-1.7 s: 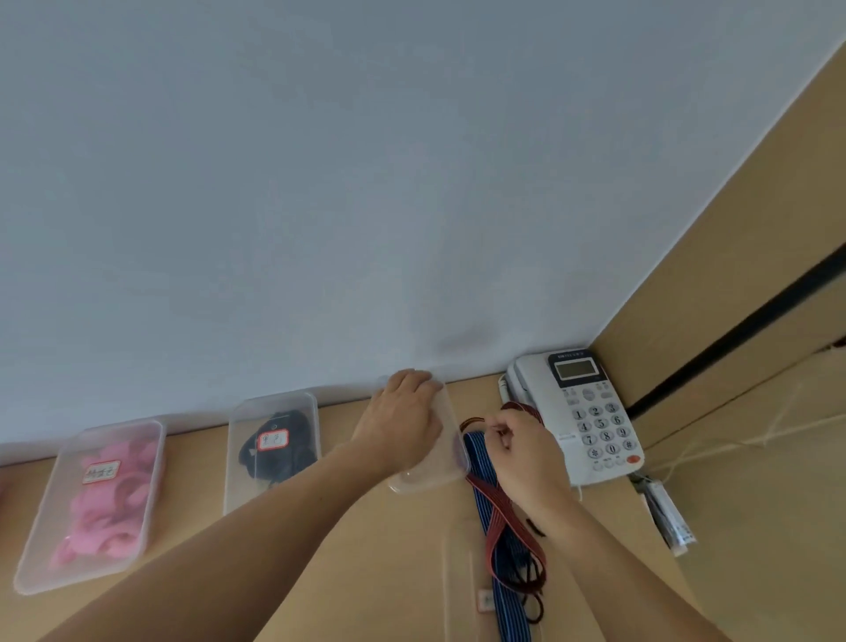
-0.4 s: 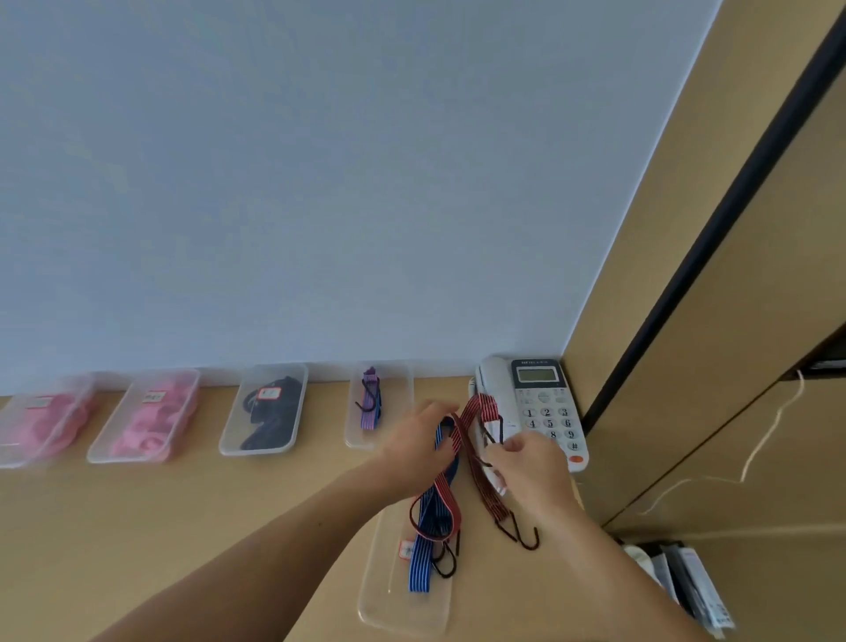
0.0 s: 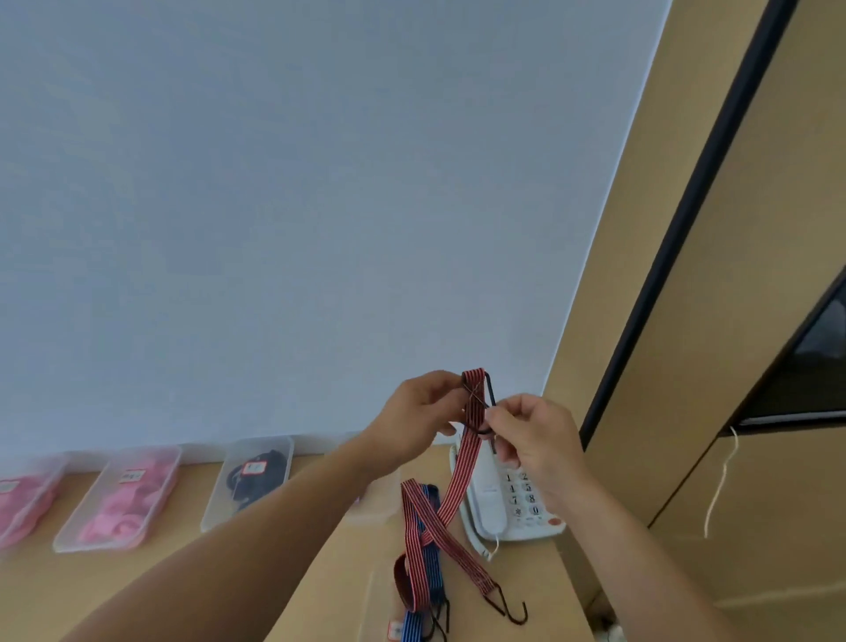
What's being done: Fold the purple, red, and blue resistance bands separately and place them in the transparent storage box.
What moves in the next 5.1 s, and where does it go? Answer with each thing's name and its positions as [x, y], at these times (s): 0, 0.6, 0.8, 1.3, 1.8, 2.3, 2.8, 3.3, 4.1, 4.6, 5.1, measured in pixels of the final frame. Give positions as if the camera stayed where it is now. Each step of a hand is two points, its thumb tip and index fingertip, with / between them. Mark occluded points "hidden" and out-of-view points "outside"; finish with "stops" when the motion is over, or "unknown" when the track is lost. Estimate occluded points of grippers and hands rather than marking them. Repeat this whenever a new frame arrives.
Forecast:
red striped resistance band: [460, 477] [459, 445] [469, 434] [492, 426] [483, 437] [468, 426] [457, 370] [470, 425] [466, 404] [473, 420] [470, 402]
left hand: [461, 395]/[474, 396] [462, 359]/[462, 372] [457, 342]/[463, 356] [466, 336]/[468, 345] [457, 386]/[472, 339] [452, 350]/[467, 361] [460, 358]/[459, 344] [437, 368]/[455, 351] [452, 353]/[457, 350] [440, 360]/[450, 339] [425, 375]/[443, 323]
right hand: [485, 417]/[486, 428] [475, 385]/[483, 378] [483, 378]/[466, 386] [486, 358]/[465, 396] [471, 362]/[449, 393] [455, 369]/[445, 393] [459, 374]/[456, 411] [469, 357]/[436, 396] [462, 368]/[451, 402] [467, 366]/[450, 402] [464, 362]/[451, 396]

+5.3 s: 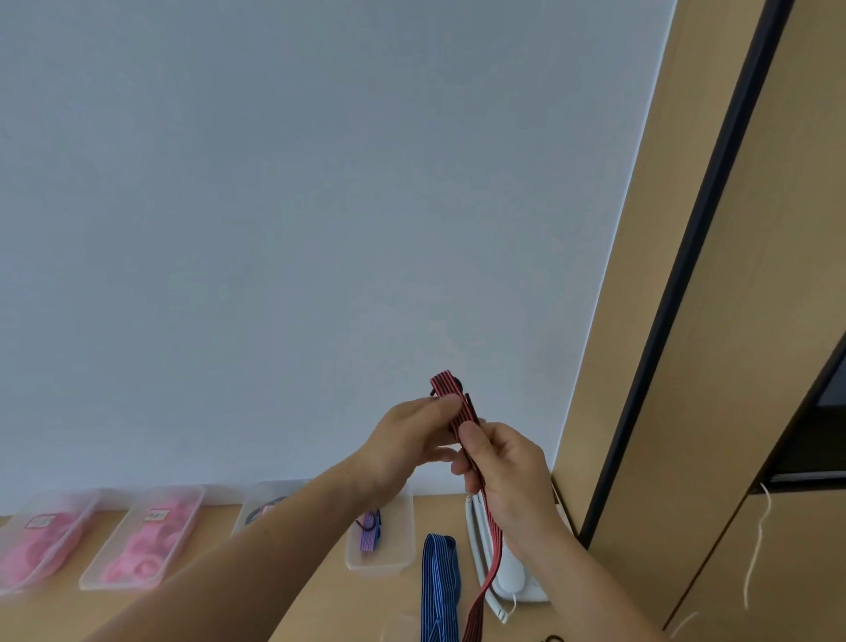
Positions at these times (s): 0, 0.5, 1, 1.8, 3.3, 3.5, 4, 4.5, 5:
red striped resistance band: [467, 424] [479, 458] [480, 465] [462, 434] [459, 438] [454, 426] [474, 456] [463, 457] [450, 428]
left hand: [458, 402]/[479, 424] [450, 412]/[460, 398] [426, 438]/[462, 402] [456, 416]/[450, 397] [452, 400]/[461, 428] [442, 408]/[449, 402] [438, 429]/[456, 404] [423, 425]/[450, 387] [448, 417]/[449, 403]
right hand: [465, 423]/[455, 445] [478, 428]/[459, 456] [476, 411]/[449, 449] [459, 435]/[456, 470] [458, 412]/[446, 436] [455, 431]/[449, 456] [480, 402]/[446, 453] [459, 430]/[437, 451] [450, 440]/[446, 466]

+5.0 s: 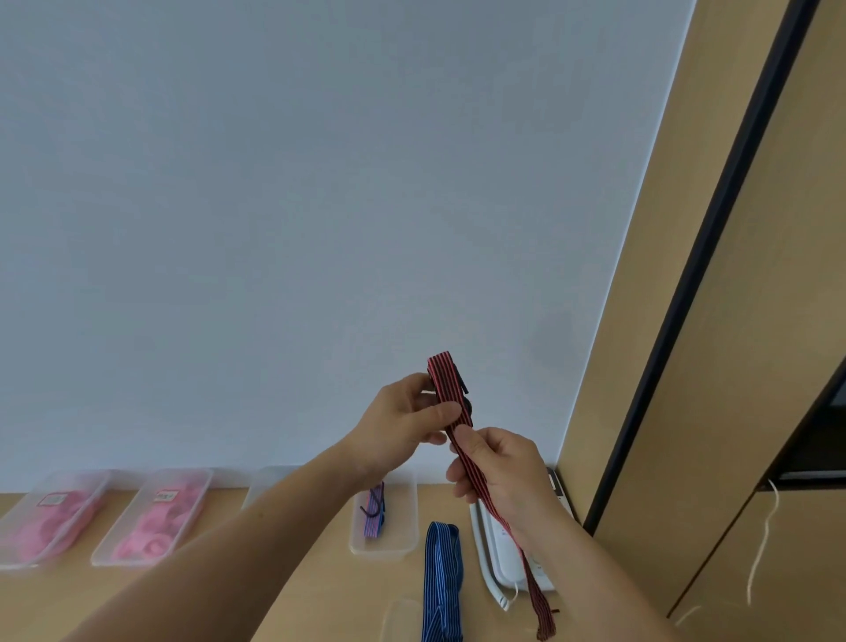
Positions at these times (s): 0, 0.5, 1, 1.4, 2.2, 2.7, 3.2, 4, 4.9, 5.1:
red striped resistance band: [456, 417] [478, 451] [466, 435] [458, 425] [482, 462] [455, 421] [472, 448] [444, 404] [476, 428] [467, 425]
left hand: [455, 406]/[456, 392] [442, 421]/[460, 388] [444, 393]/[463, 413] [458, 409]/[455, 389] [425, 430]/[466, 390] [448, 401]/[440, 379] [445, 432]/[468, 396] [453, 404]/[445, 373] [452, 435]/[468, 381] [464, 404]/[462, 415]
right hand: [456, 429]/[452, 455] [487, 395]/[446, 433] [467, 414]/[449, 429] [457, 428]/[454, 459] [480, 419]/[452, 441] [463, 428]/[455, 457] [491, 409]/[443, 452] [448, 433]/[443, 449] [476, 433]/[461, 418] [459, 453]/[464, 386]

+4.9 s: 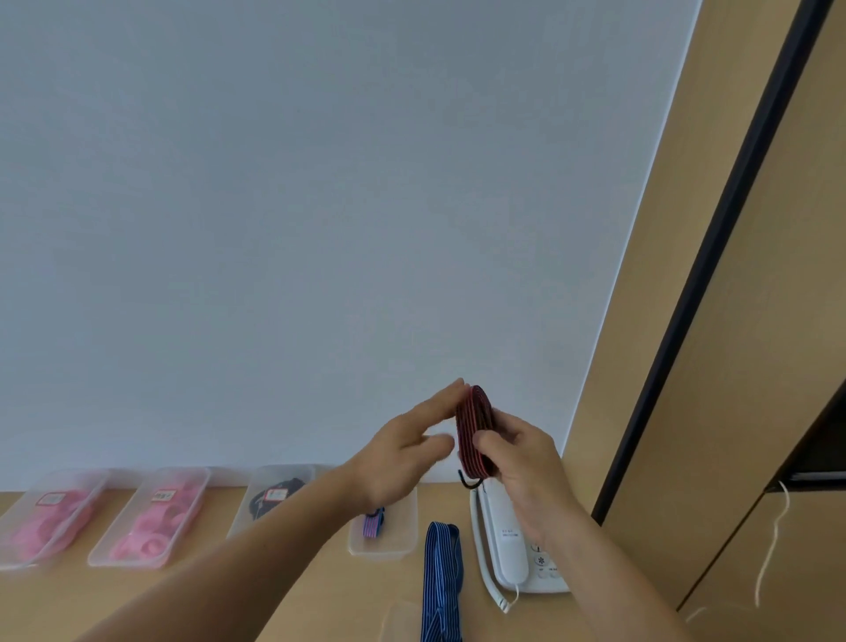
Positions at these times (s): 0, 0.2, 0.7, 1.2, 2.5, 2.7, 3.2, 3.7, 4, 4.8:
red striped resistance band: [475, 430] [466, 427] [444, 459] [400, 462] [390, 493] [391, 493] [389, 496] [394, 509] stops
blue striped resistance band: [442, 585] [442, 585] [442, 585] [442, 585] [442, 585] [442, 585] [442, 585] [442, 585] [439, 613] [454, 561]
left hand: [449, 438]/[466, 382] [462, 406]/[461, 416] [430, 434]/[438, 443] [388, 438]/[406, 449] [369, 510]/[372, 507] [365, 518]/[370, 504] [370, 505]/[377, 479] [410, 553]/[412, 522] [414, 622]/[414, 586] [462, 456]/[474, 458]
right hand: [475, 436]/[459, 420] [456, 456]/[463, 387] [458, 456]/[449, 436] [406, 460]/[417, 450] [389, 501]/[394, 489] [385, 501]/[393, 486] [389, 495]/[389, 482] [440, 563]/[442, 558] [436, 625]/[450, 629] [483, 473]/[487, 490]

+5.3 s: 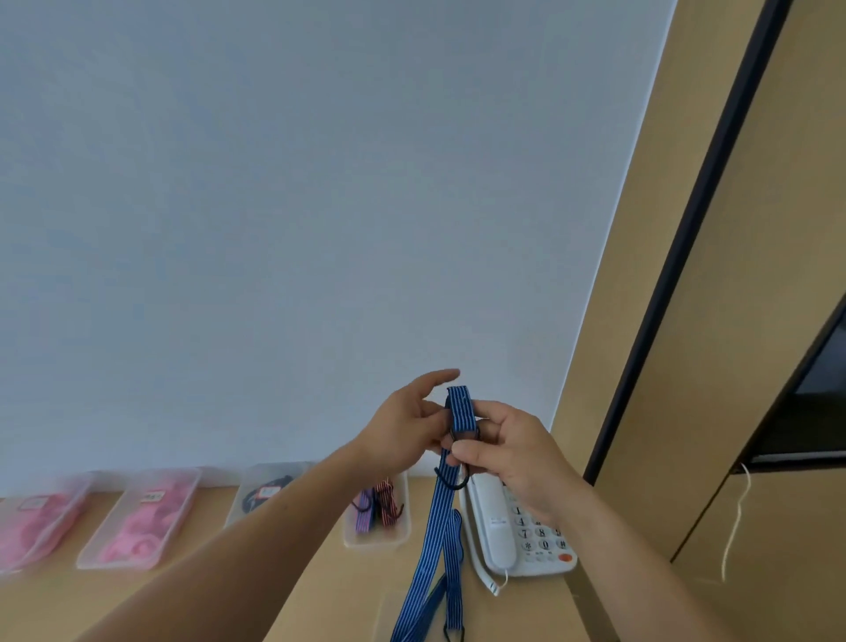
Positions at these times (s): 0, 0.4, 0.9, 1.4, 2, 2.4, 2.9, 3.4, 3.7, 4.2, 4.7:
blue striped resistance band: [443, 496] [448, 482] [453, 473] [463, 475] [455, 477] [464, 486] [465, 483] [457, 466] [461, 480] [472, 474] [459, 462]
left hand: [447, 414]/[459, 382] [445, 427]/[462, 428] [446, 408]/[453, 402] [436, 386]/[453, 390] [418, 388]/[430, 395] [431, 416]/[453, 401] [429, 433]/[445, 376] [438, 395]/[449, 392] [424, 402]/[436, 400] [423, 406]/[441, 363] [442, 395]/[449, 391]
right hand: [452, 450]/[449, 410] [451, 401]/[462, 393] [458, 394]/[451, 410] [452, 406]/[436, 435] [438, 424]/[431, 459] [454, 394]/[428, 437] [450, 409]/[439, 440] [444, 414]/[440, 457] [449, 404]/[429, 444] [459, 398]/[445, 428] [449, 407]/[438, 447]

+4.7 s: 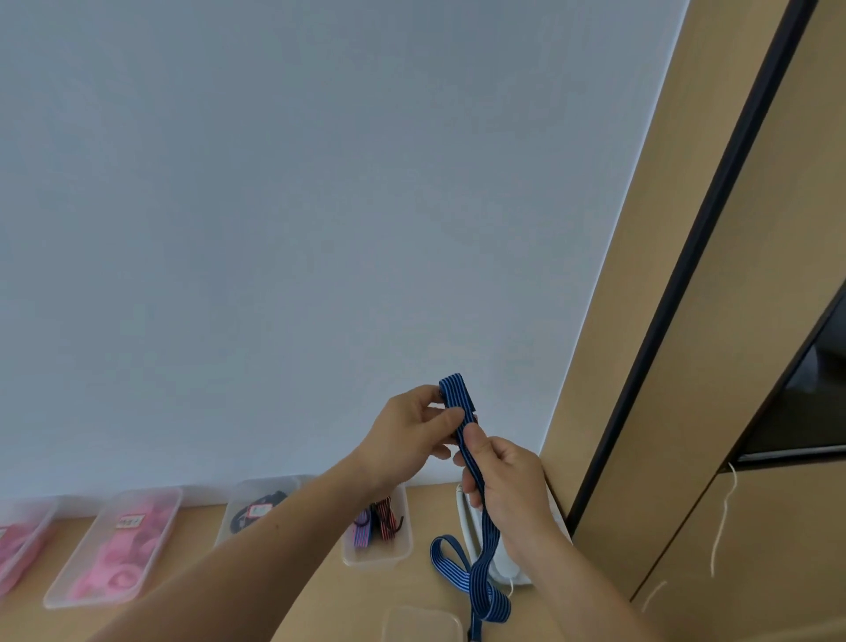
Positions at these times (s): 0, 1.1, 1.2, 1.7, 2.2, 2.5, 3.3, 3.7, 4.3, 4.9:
blue striped resistance band: [477, 479] [490, 446] [489, 444] [482, 452] [483, 470] [484, 458] [502, 359] [488, 382] [504, 440] [484, 435]
left hand: [458, 410]/[464, 405] [469, 388]/[482, 406] [472, 390]/[480, 399] [457, 396]/[461, 378] [444, 415]/[468, 394] [449, 413]/[444, 361] [497, 318]/[503, 313] [479, 342]/[480, 340] [447, 406]/[487, 372] [470, 399]/[493, 426]
right hand: [467, 423]/[454, 464] [476, 395]/[471, 428] [477, 397]/[473, 435] [469, 411]/[461, 445] [483, 415]/[451, 436] [478, 413]/[460, 432] [489, 381]/[495, 374] [500, 377]/[480, 407] [519, 382]/[469, 432] [485, 416]/[470, 445]

